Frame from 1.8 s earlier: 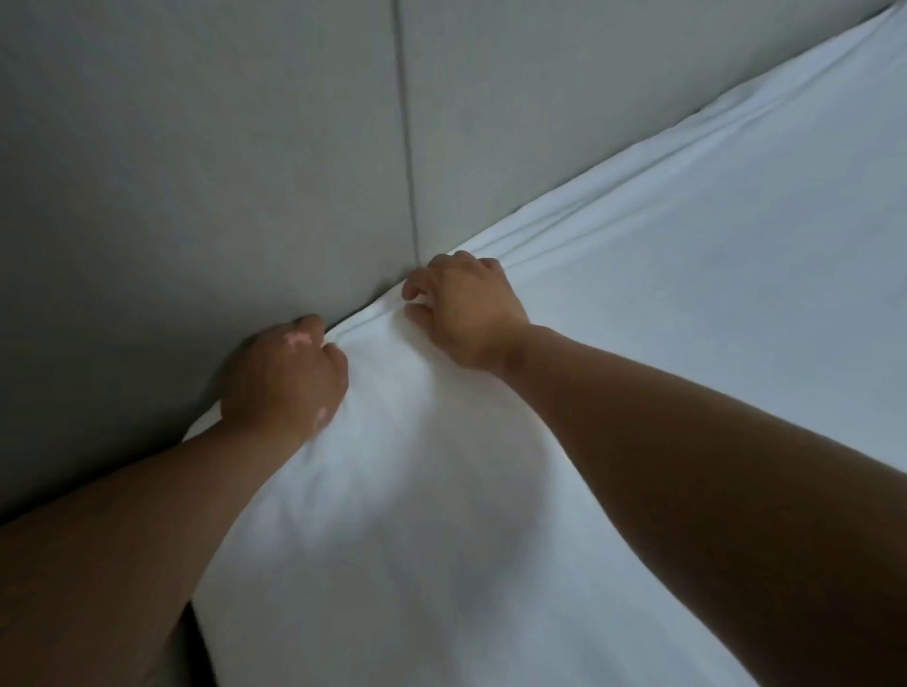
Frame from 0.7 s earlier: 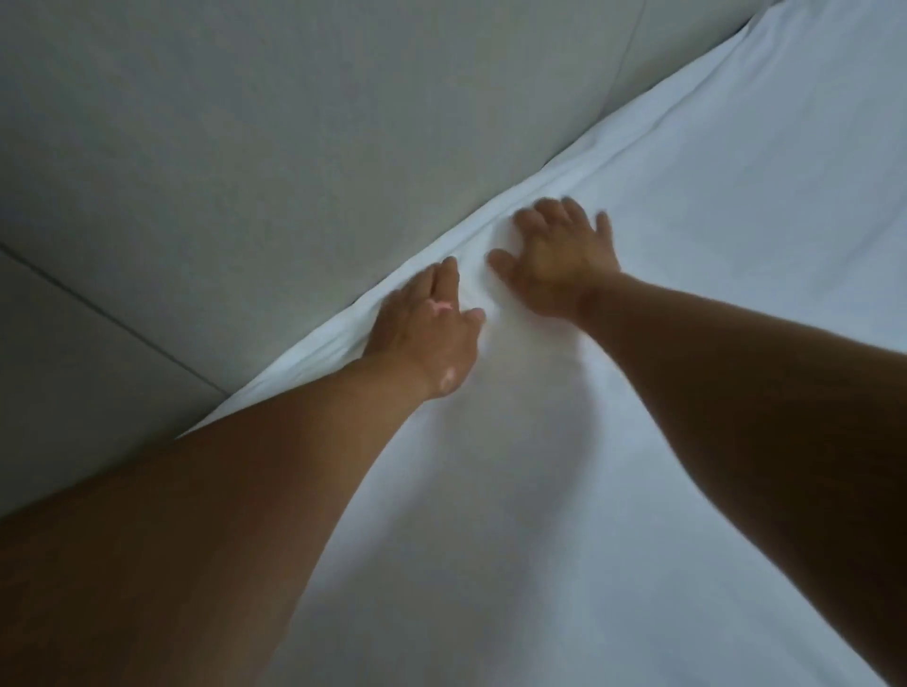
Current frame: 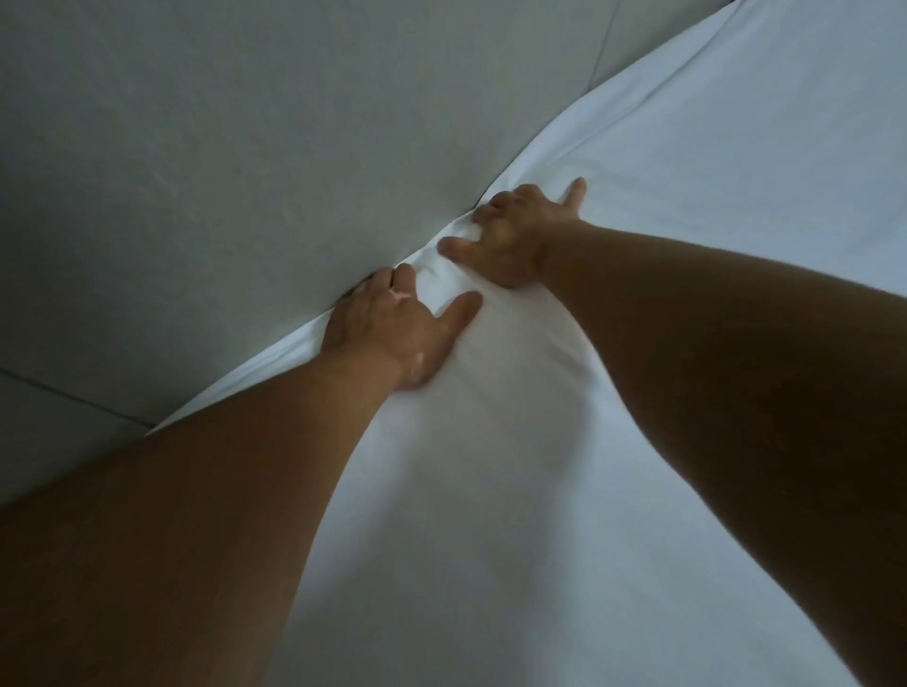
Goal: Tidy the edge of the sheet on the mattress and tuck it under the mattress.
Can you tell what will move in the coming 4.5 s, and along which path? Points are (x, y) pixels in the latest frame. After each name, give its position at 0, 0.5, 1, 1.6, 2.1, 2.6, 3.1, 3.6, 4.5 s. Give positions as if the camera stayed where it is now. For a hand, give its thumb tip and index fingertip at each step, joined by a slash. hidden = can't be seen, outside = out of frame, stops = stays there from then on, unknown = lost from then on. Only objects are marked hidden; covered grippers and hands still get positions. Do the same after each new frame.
white bed sheet: (581, 397) (818, 339) (818, 339) (818, 339) (818, 339) outside outside outside hidden
left hand: (472, 292)/(405, 268) (642, 313)/(662, 241) (897, 417)/(885, 346) outside unknown
right hand: (443, 239)/(478, 211) (787, 359)/(853, 329) outside outside outside unknown

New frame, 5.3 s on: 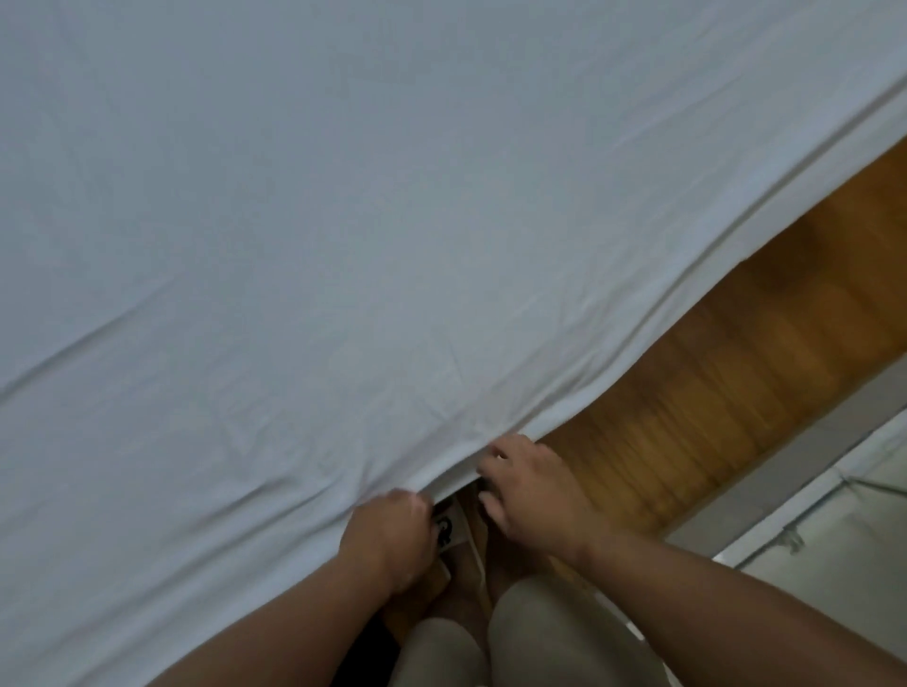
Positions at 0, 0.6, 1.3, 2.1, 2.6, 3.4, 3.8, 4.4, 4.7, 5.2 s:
white bed sheet: (354, 241) (344, 218) outside outside outside outside (816, 0) outside outside outside
left hand: (440, 522)/(428, 514) (399, 507)/(422, 424) (830, 224)/(763, 258) outside (869, 156)/(843, 141) outside outside outside outside outside
right hand: (481, 496)/(477, 469) (567, 466)/(570, 395) outside outside outside outside outside outside outside (901, 63)/(896, 88)

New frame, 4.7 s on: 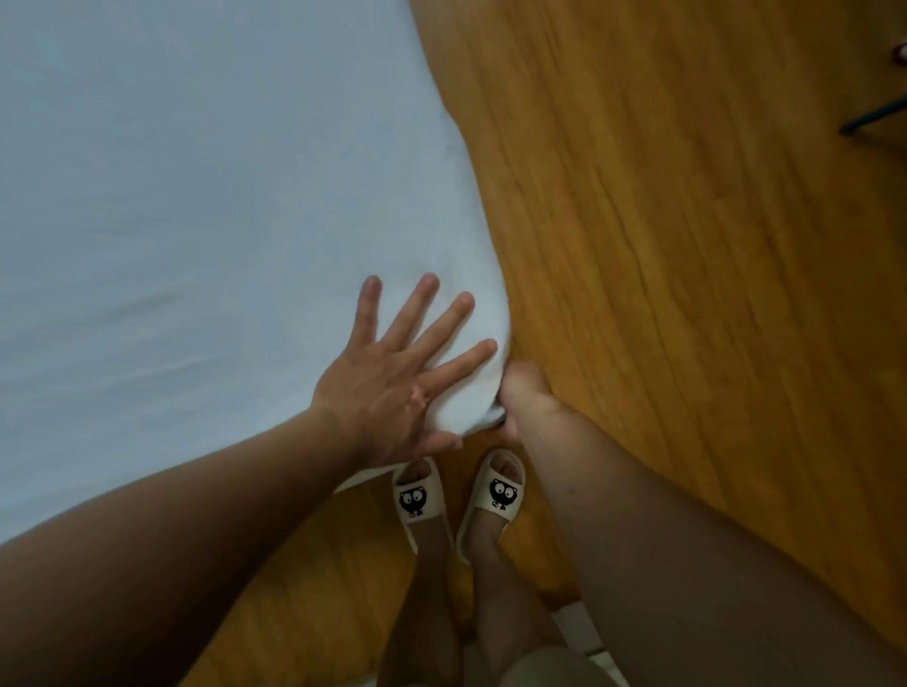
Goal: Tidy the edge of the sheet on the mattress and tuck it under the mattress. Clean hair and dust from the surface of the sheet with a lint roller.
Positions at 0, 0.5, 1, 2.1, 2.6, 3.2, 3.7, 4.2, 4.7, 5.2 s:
white bed sheet: (227, 241) (251, 231) outside (37, 70) stops
left hand: (465, 436)/(488, 336) (488, 388)/(515, 335) (538, 363)/(508, 298) outside outside outside outside outside outside outside
right hand: (493, 356)/(468, 371) (514, 343)/(509, 368) (750, 377)/(752, 387) outside outside outside outside outside outside unknown

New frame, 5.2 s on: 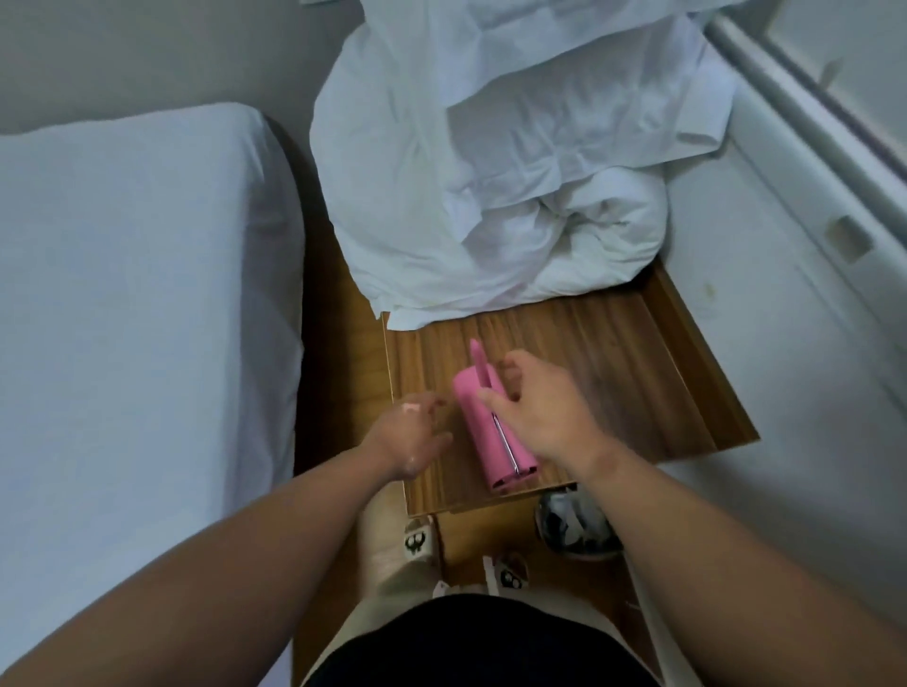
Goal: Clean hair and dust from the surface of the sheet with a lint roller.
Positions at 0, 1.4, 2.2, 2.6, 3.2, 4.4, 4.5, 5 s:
lint roller with pink handle: (493, 404) (672, 486) (407, 394) (194, 396) (151, 296) (92, 120) (82, 116) (32, 135)
pink lint roller cover: (495, 429) (509, 425) (444, 416) hidden hidden hidden hidden hidden
left hand: (452, 432)/(445, 395) (479, 436)/(489, 388) (362, 415)/(359, 406) (120, 401)/(140, 399) (86, 284)/(100, 297) (50, 95)/(51, 115) (39, 92)/(43, 109) (22, 148)/outside
right hand: (476, 390)/(491, 378) (693, 465)/(684, 462) (462, 357)/(458, 354) (238, 371)/(228, 361) (156, 268)/(143, 255) (99, 79)/(75, 79) (91, 77)/(65, 77) (49, 109)/(32, 112)

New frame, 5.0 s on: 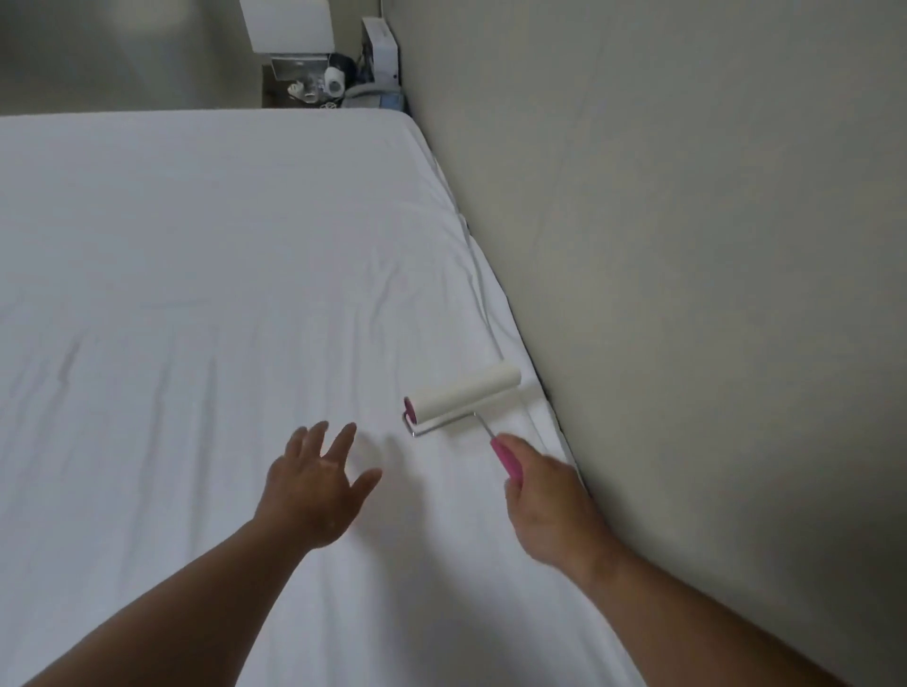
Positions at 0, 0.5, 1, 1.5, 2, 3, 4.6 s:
lint roller with pink handle: (472, 411) (451, 305) (462, 338) (490, 421) (535, 549) outside (381, 296)
left hand: (377, 464)/(349, 417) (393, 421)/(370, 380) (391, 423)/(370, 385) (396, 432)/(373, 390) (427, 549)/(408, 489) (433, 661)/(416, 576) (315, 457)/(299, 417)
right hand: (510, 478)/(496, 435) (469, 341)/(458, 339) (482, 379)/(476, 353) (518, 479)/(511, 436) (566, 633)/(573, 578) outside (394, 332)/(395, 335)

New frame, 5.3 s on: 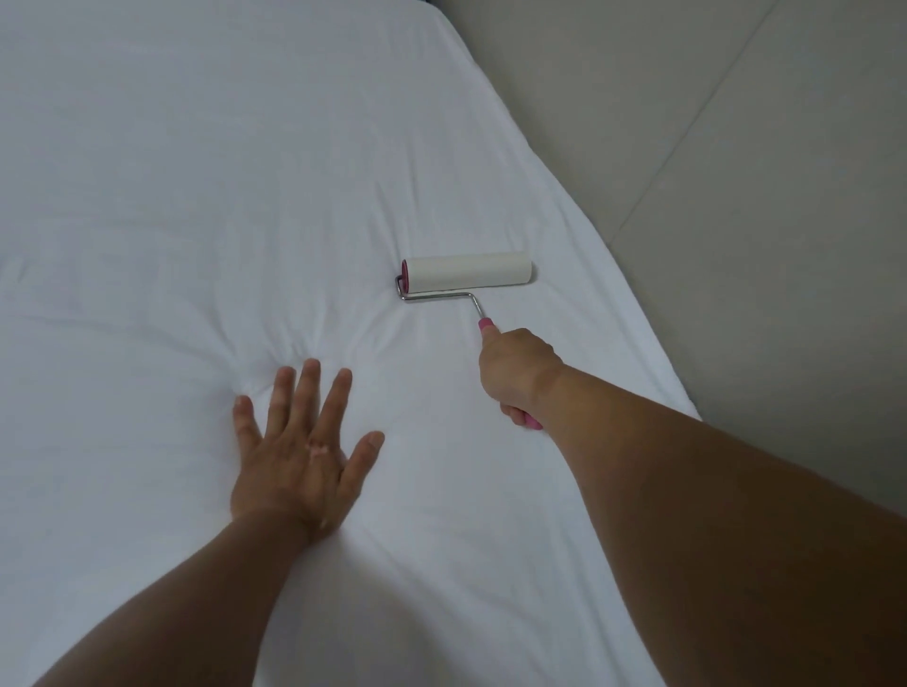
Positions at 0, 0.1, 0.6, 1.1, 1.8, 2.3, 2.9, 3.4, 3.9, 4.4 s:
lint roller with pink handle: (469, 290) (476, 310) (514, 438) (564, 610) outside outside hidden outside (296, 279) (304, 313)
left hand: (368, 431)/(337, 369) (369, 433)/(337, 370) (366, 490)/(332, 413) (385, 638)/(343, 527) outside outside outside (199, 562)/(175, 478) (178, 506)/(158, 430) (180, 506)/(158, 431)
right hand: (499, 354)/(487, 323) (501, 368)/(496, 355) (563, 539)/(537, 462) outside/(600, 653) outside unknown

